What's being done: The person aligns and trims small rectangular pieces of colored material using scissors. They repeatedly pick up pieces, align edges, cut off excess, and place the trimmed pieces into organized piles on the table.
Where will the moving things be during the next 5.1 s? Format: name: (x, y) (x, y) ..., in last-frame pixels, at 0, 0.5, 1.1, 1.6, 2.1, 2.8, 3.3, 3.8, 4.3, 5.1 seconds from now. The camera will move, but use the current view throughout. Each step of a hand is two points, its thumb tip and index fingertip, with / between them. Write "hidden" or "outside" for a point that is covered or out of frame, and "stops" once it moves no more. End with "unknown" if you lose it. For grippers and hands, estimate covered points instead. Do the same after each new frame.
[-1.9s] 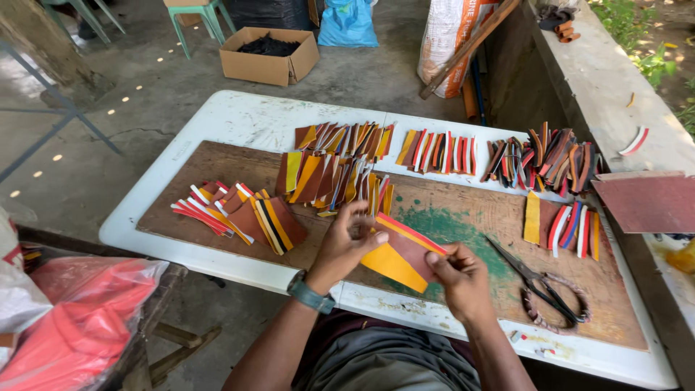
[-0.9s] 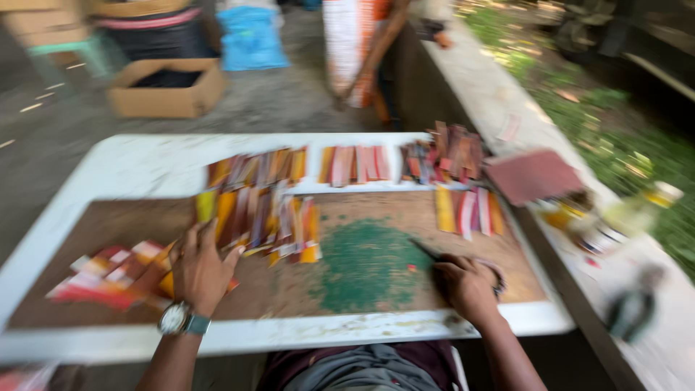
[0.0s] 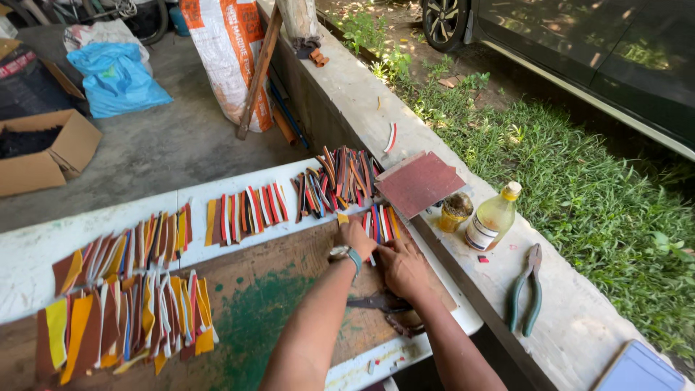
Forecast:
brown patch with yellow band: (349, 220) (346, 228) (311, 273) (297, 304) (301, 307) (256, 357) (251, 365) (251, 364) (251, 363) (242, 344)
red and white strip: (367, 229) (357, 229) (290, 266) (273, 315) (320, 323) (304, 334) (284, 340) (280, 343) (277, 343) (287, 340)
left hand: (371, 244)/(360, 238) (361, 241)/(356, 242) (290, 275)/(293, 273) (270, 312)/(277, 308) (302, 321)/(272, 284) (265, 366)/(264, 347) (255, 368)/(261, 342) (253, 366)/(256, 336) (254, 364)/(258, 337) (216, 334)/(237, 322)
right hand: (383, 267)/(376, 254) (382, 268)/(370, 250) (385, 269)/(375, 256) (387, 280)/(384, 259) (306, 334)/(300, 320) (307, 347)/(302, 339) (285, 355)/(287, 344) (282, 358)/(284, 349) (279, 357)/(282, 347) (283, 351)/(289, 344)

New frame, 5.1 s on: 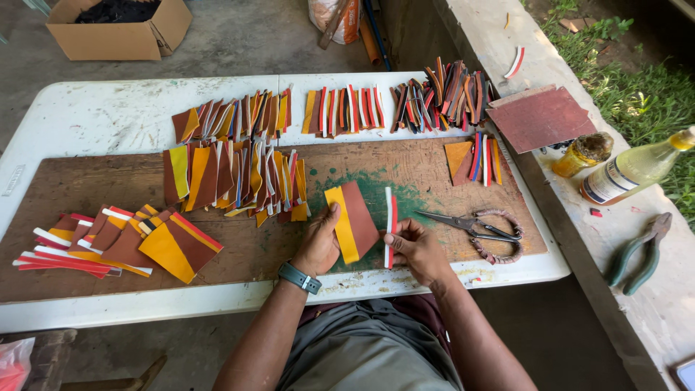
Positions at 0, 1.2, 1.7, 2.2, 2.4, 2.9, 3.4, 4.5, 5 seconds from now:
brown patch with yellow band: (351, 220) (363, 217) (370, 220) (361, 214) (362, 224) (367, 236) (368, 234) (367, 231) (362, 226)
red and white strip: (391, 227) (405, 221) (398, 216) (386, 210) (389, 217) (393, 223) (396, 223) (392, 225) (386, 217)
left hand: (332, 206)/(348, 201) (374, 247)/(374, 211) (379, 254)/(381, 215) (370, 247)/(344, 181) (372, 253)/(363, 206) (380, 265)/(389, 231) (381, 270)/(389, 238) (378, 260)/(386, 236) (379, 253)/(380, 231)
right hand: (387, 235)/(390, 231) (408, 223)/(408, 217) (399, 224)/(403, 220) (392, 256)/(389, 235) (392, 255)/(390, 237) (402, 266)/(397, 250) (403, 264)/(400, 250) (395, 266)/(388, 248) (390, 257)/(390, 244)

